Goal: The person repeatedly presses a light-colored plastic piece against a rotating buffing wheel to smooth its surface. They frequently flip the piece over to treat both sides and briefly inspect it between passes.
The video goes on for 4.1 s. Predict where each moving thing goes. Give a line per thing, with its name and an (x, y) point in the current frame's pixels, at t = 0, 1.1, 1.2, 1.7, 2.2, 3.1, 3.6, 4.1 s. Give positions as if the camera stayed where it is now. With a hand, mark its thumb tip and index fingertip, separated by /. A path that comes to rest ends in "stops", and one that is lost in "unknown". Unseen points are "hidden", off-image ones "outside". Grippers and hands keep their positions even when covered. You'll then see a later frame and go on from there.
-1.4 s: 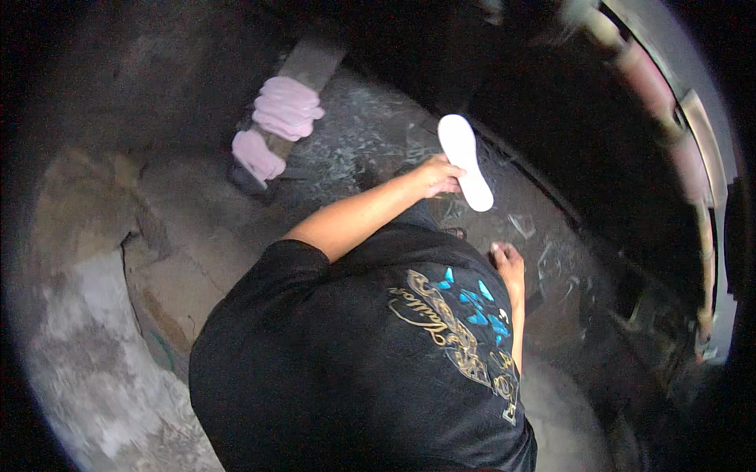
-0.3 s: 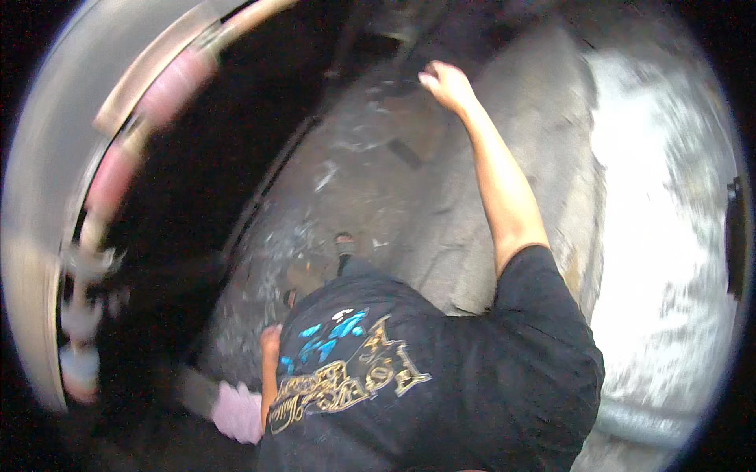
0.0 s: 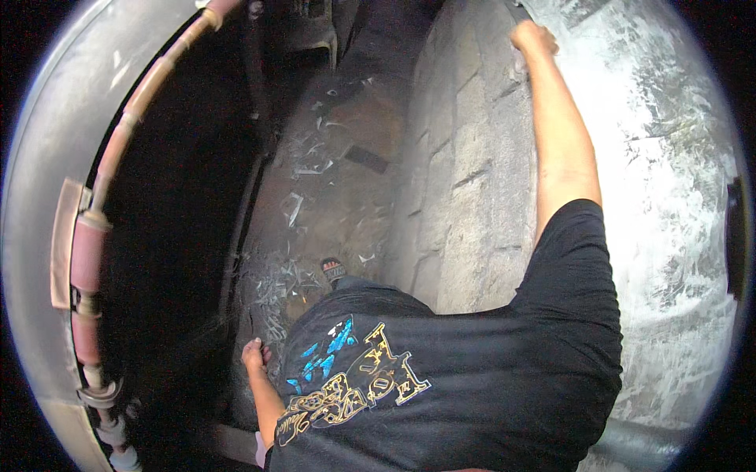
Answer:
pink and pale blue insole: hidden (211, 234) (186, 243) (149, 224) (197, 227) (160, 239) (195, 211) (207, 244)
left hand: (260, 338)/(260, 339) (196, 276)/(197, 260) (172, 277)/(175, 261) (131, 244)/(130, 226) (155, 220)/(162, 197) (176, 277)/(176, 261) (143, 222)/(147, 200) (185, 236)/(194, 217)
right hand: (517, 33)/(524, 29) (211, 202)/(210, 199) (183, 227)/(181, 221) (132, 229)/(143, 218) (269, 253)/(268, 244) (145, 230)/(156, 224) (243, 233)/(238, 226) (164, 226)/(174, 217)

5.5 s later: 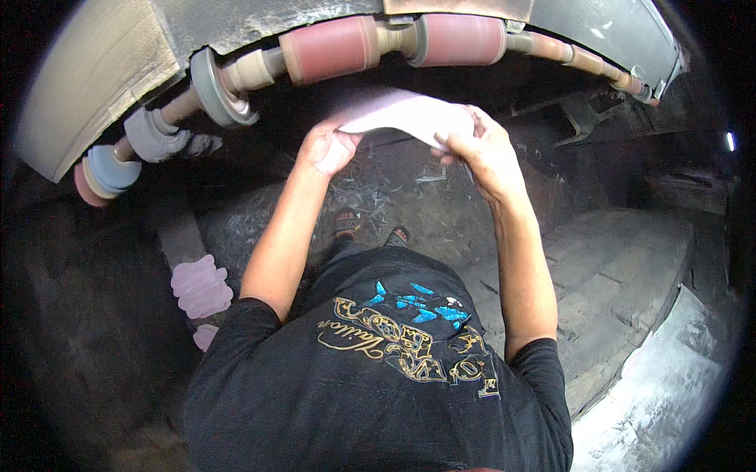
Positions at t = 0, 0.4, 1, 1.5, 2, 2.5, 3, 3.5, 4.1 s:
pink and pale blue insole: (402, 113) (440, 95) (483, 155) (410, 136) (432, 99) (467, 164) (419, 159) (401, 96) (489, 170)
left hand: (343, 115)/(359, 102) (372, 80)/(384, 62) (487, 125)/(495, 113) (372, 181)/(382, 165) (354, 65)/(358, 52) (446, 107)/(461, 90) (419, 188)/(430, 178) (337, 106)/(350, 94) (472, 154)/(480, 139)
right hand: (440, 136)/(444, 113) (477, 125)/(479, 113) (466, 192)/(474, 175) (436, 92)/(434, 94) (465, 117)/(463, 117) (482, 239)/(484, 230) (423, 95)/(424, 99) (441, 102)/(439, 102) (494, 233)/(492, 226)

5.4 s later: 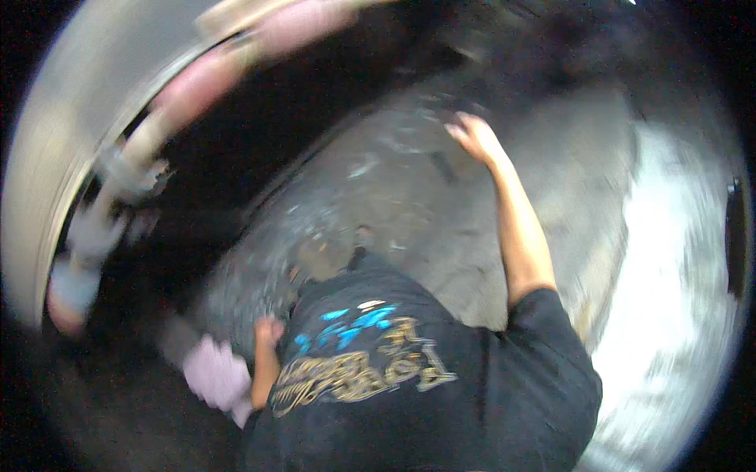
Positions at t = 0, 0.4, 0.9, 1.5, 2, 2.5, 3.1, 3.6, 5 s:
pink and pale blue insole: hidden hidden (593, 153) (318, 119) (317, 74) (366, 106) (289, 131) (273, 90) (291, 143)
left hand: (272, 315)/(276, 316) (264, 259)/(262, 260) (350, 206)/(345, 201) (263, 165)/(274, 155) (252, 102)/(264, 83) (335, 59)/(349, 45) (296, 192)/(303, 176) (222, 109)/(228, 98) (311, 202)/(318, 186)
right hand: (449, 128)/(459, 114) (631, 172)/(636, 173) (605, 121)/(609, 134) (356, 122)/(347, 117) (365, 105)/(365, 90) (375, 193)/(378, 178) (300, 76)/(306, 79) (324, 86)/(326, 87) (294, 78)/(308, 83)

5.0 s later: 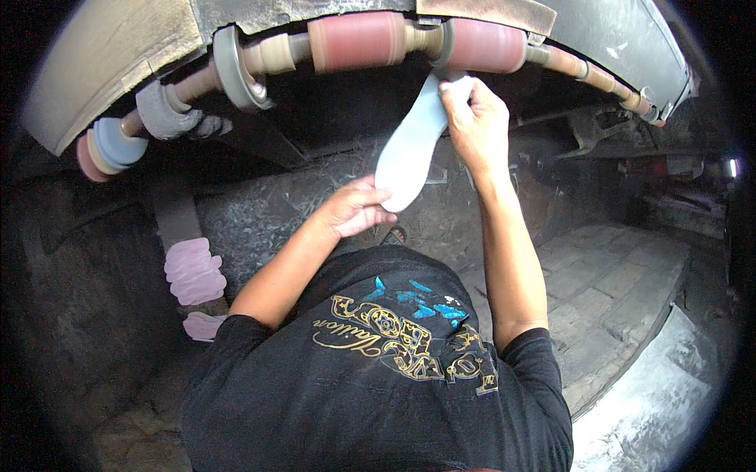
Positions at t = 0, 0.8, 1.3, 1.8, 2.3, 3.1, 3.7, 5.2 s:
pink and pale blue insole: (416, 142) (488, 155) (420, 105) (490, 132) (482, 168) (417, 101) (496, 170) (451, 100)
left hand: (388, 190)/(400, 180) (409, 99)/(450, 115) (359, 86)/(375, 77) (425, 78)/(448, 66) (496, 136)/(502, 120) (353, 118)/(367, 110) (451, 93)/(471, 88) (380, 65)/(391, 52)
right hand: (444, 85)/(450, 95) (537, 204)/(533, 179) (453, 114)/(450, 107) (527, 167)/(530, 158) (477, 185)/(483, 177) (460, 103)/(458, 108) (501, 243)/(505, 229) (482, 119)/(479, 107)

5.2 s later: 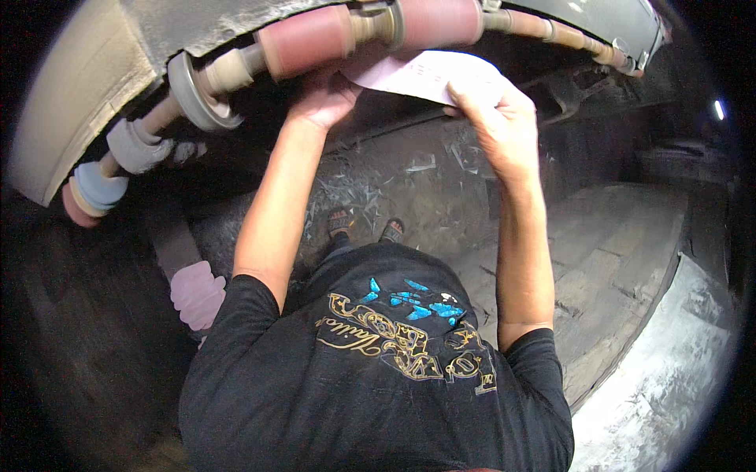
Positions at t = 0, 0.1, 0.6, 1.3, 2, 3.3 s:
pink and pale blue insole: (423, 76) (456, 105) (365, 170) (272, 251) (212, 285) (207, 293)
left hand: (346, 55)/(355, 41) (378, 88)/(397, 73) (306, 155)/(374, 141) (268, 264)/(266, 258) (226, 273)/(231, 276) (294, 273)/(294, 274)
right hand: (457, 87)/(452, 77) (517, 121)/(503, 114) (389, 239)/(389, 246) (426, 222)/(434, 219) (394, 215)/(393, 213) unknown

